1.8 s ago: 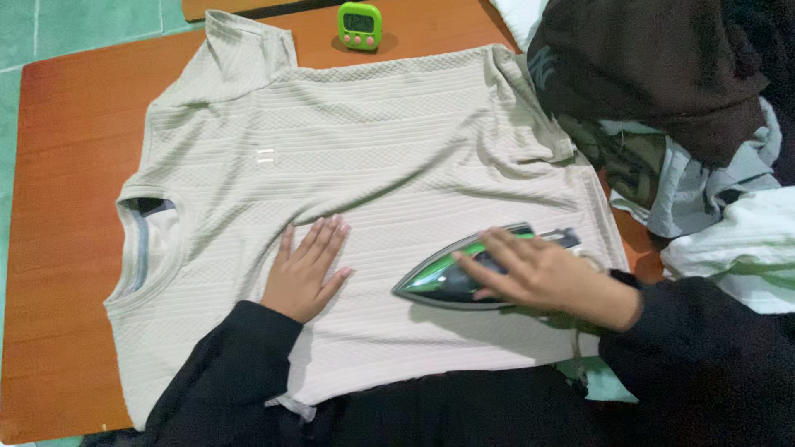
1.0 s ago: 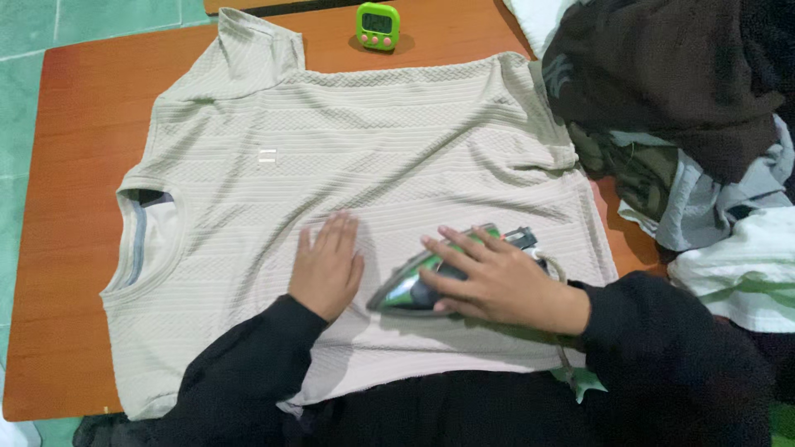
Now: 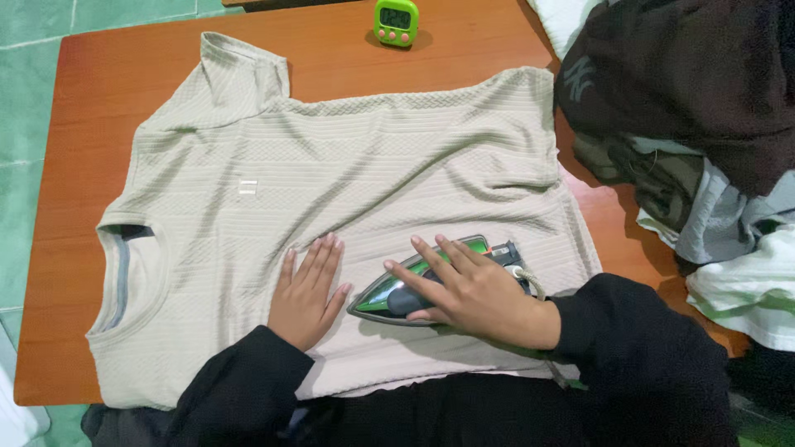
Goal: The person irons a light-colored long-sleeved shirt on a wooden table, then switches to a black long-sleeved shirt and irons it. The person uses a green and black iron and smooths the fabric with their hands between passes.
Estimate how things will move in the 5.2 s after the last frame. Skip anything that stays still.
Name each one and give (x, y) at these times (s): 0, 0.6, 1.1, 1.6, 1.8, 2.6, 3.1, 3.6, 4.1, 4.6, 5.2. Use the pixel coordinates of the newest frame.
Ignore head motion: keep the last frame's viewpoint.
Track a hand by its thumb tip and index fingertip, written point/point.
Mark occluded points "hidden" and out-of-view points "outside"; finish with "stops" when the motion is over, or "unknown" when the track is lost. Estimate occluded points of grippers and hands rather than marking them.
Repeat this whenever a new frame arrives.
green and black iron: (435, 286) (461, 240) (452, 287) (474, 242) (452, 279) (469, 238) (450, 272) (467, 236) (444, 288) (460, 246) (451, 287)
left hand: (347, 285)/(337, 241) (367, 232)/(363, 199) (375, 210)/(339, 162) (373, 226)/(365, 185) stops
right hand: (410, 325)/(393, 263) (441, 255)/(436, 197) (438, 327)/(419, 262) (455, 257)/(456, 197) (435, 318)/(426, 255) (451, 247)/(455, 200) (434, 306)/(427, 250) (452, 256)/(446, 202) (432, 331)/(416, 275) (447, 267)/(439, 213) (471, 284)/(464, 226)

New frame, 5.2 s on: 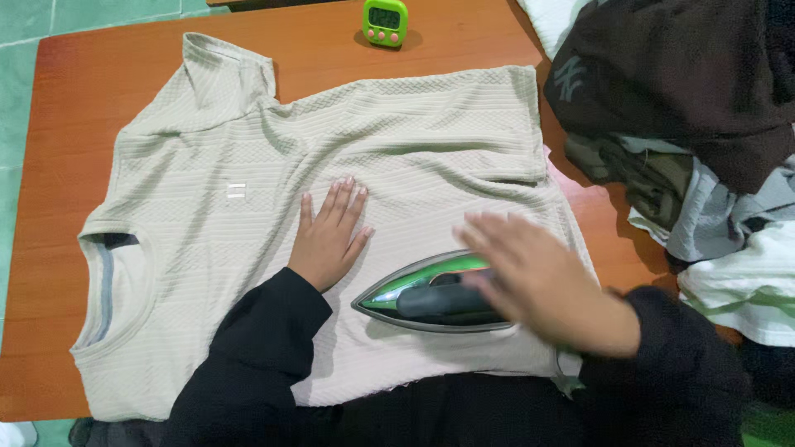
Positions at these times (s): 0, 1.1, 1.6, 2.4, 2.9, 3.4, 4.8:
green and black iron: (445, 294) (445, 294) (445, 294) (467, 235) (455, 299) (456, 276) (481, 233)
right hand: (469, 288)/(461, 230) (470, 227)/(470, 172) (489, 288)/(472, 234) (466, 238)/(440, 208) (438, 356)/(402, 315) (433, 316)/(404, 276) (453, 260)/(435, 217)

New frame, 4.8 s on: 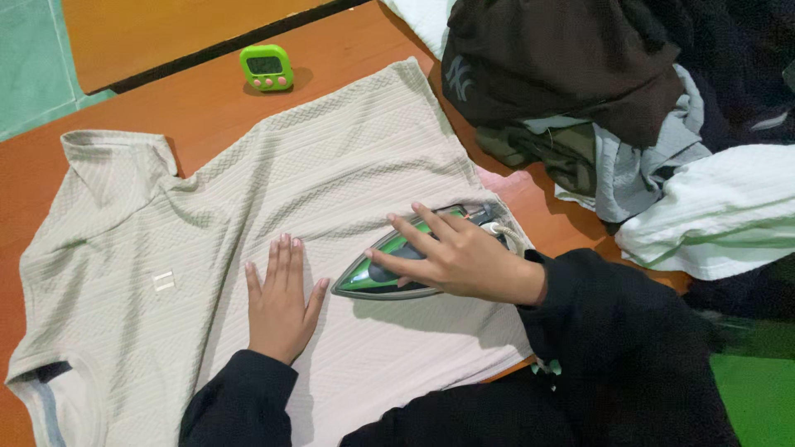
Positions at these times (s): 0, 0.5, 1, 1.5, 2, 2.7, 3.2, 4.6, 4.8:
green and black iron: (414, 257) (404, 313) (400, 290) (402, 275) (385, 336) (397, 317) (395, 367) (394, 336) (402, 289)
left hand: (323, 281)/(295, 241) (324, 275)/(289, 237) (320, 276)/(283, 238) (318, 278)/(285, 240) (317, 279)/(285, 240) (316, 289)/(308, 250) (281, 330)/(264, 289) (311, 317)/(292, 276) (296, 313)/(280, 272)
right hand: (396, 289)/(365, 254) (399, 368)/(358, 339) (392, 327)/(363, 270) (390, 301)/(374, 234) (389, 382)/(365, 322) (395, 352)/(382, 293) (430, 301)/(403, 261) (397, 383)/(354, 343) (390, 312)/(379, 256)

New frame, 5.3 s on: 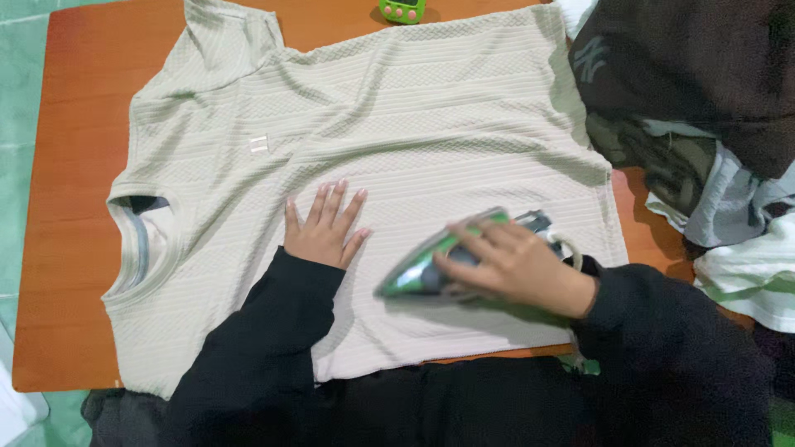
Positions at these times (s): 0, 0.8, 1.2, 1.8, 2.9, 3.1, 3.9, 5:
green and black iron: (461, 258) (429, 264) (450, 205) (409, 240) (401, 191) (394, 213) (364, 228) (500, 278)
left hand: (366, 233)/(360, 191) (330, 244)/(319, 200) (307, 259)/(276, 220) (286, 219)/(250, 177) (282, 243)/(246, 202) (261, 234)/(247, 199) (233, 233)/(247, 201) (425, 211)/(425, 153)
right hand: (449, 298)/(439, 252) (429, 275)/(403, 255) (432, 217)/(430, 175) (403, 255)/(379, 228) (389, 196)/(377, 153) (385, 212)/(361, 179) (363, 224)/(324, 207) (515, 288)/(479, 261)

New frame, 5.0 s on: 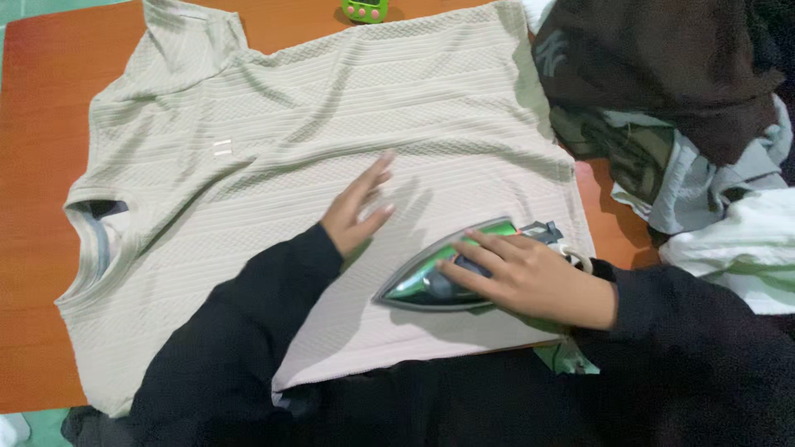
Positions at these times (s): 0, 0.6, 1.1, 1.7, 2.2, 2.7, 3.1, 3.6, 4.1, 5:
green and black iron: (466, 269) (636, 217) (655, 191) (668, 218) stops
light beige textured shirt: (313, 201) (314, 198) (286, 222) (173, 281) hidden hidden hidden hidden hidden hidden
left hand: (391, 208)/(388, 151) (509, 175)/(504, 128) (424, 219)/(419, 169) (205, 287)/(164, 293) (137, 365)/(68, 347) (461, 263)/(446, 194) (527, 194)/(542, 143) (653, 110)/(695, 34) (718, 6)/outside (737, 44)/(776, 30)
right hand: (481, 279)/(444, 253) (682, 244)/(691, 214) (652, 227)/(680, 212) (486, 275)/(502, 241) (418, 288)/(417, 224) (528, 294)/(551, 239) (661, 241)/(726, 199) (666, 290)/(693, 235) (696, 179)/(748, 113) (705, 173)/(733, 138)

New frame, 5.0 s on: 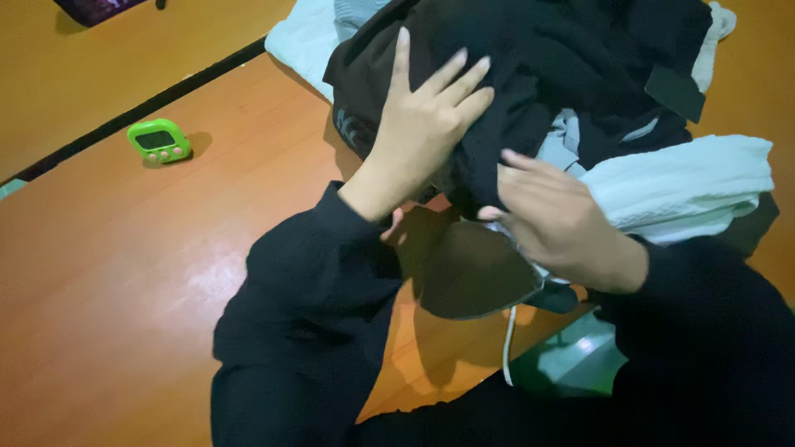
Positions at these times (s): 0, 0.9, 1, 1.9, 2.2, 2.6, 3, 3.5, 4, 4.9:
black shirt: (547, 81) (320, 258) (266, 303) (315, 307) (280, 324) (242, 364) (240, 367) (174, 389) (164, 395) (181, 370)
left hand: (471, 98)/(491, 81) outside outside (312, 331)/(301, 295) (204, 392)/(221, 357) outside (283, 367)/(278, 317) (166, 412)/(84, 425) (267, 396)/(246, 339) (208, 354)/(174, 320)
right hand: (487, 213)/(491, 180) (408, 221)/(311, 182) (384, 285)/(286, 241) (372, 304)/(335, 291) (336, 388)/(293, 351) (346, 336)/(308, 325) (327, 400)/(305, 396) (381, 290)/(367, 287) (344, 335)/(331, 325) (330, 351)/(320, 346)

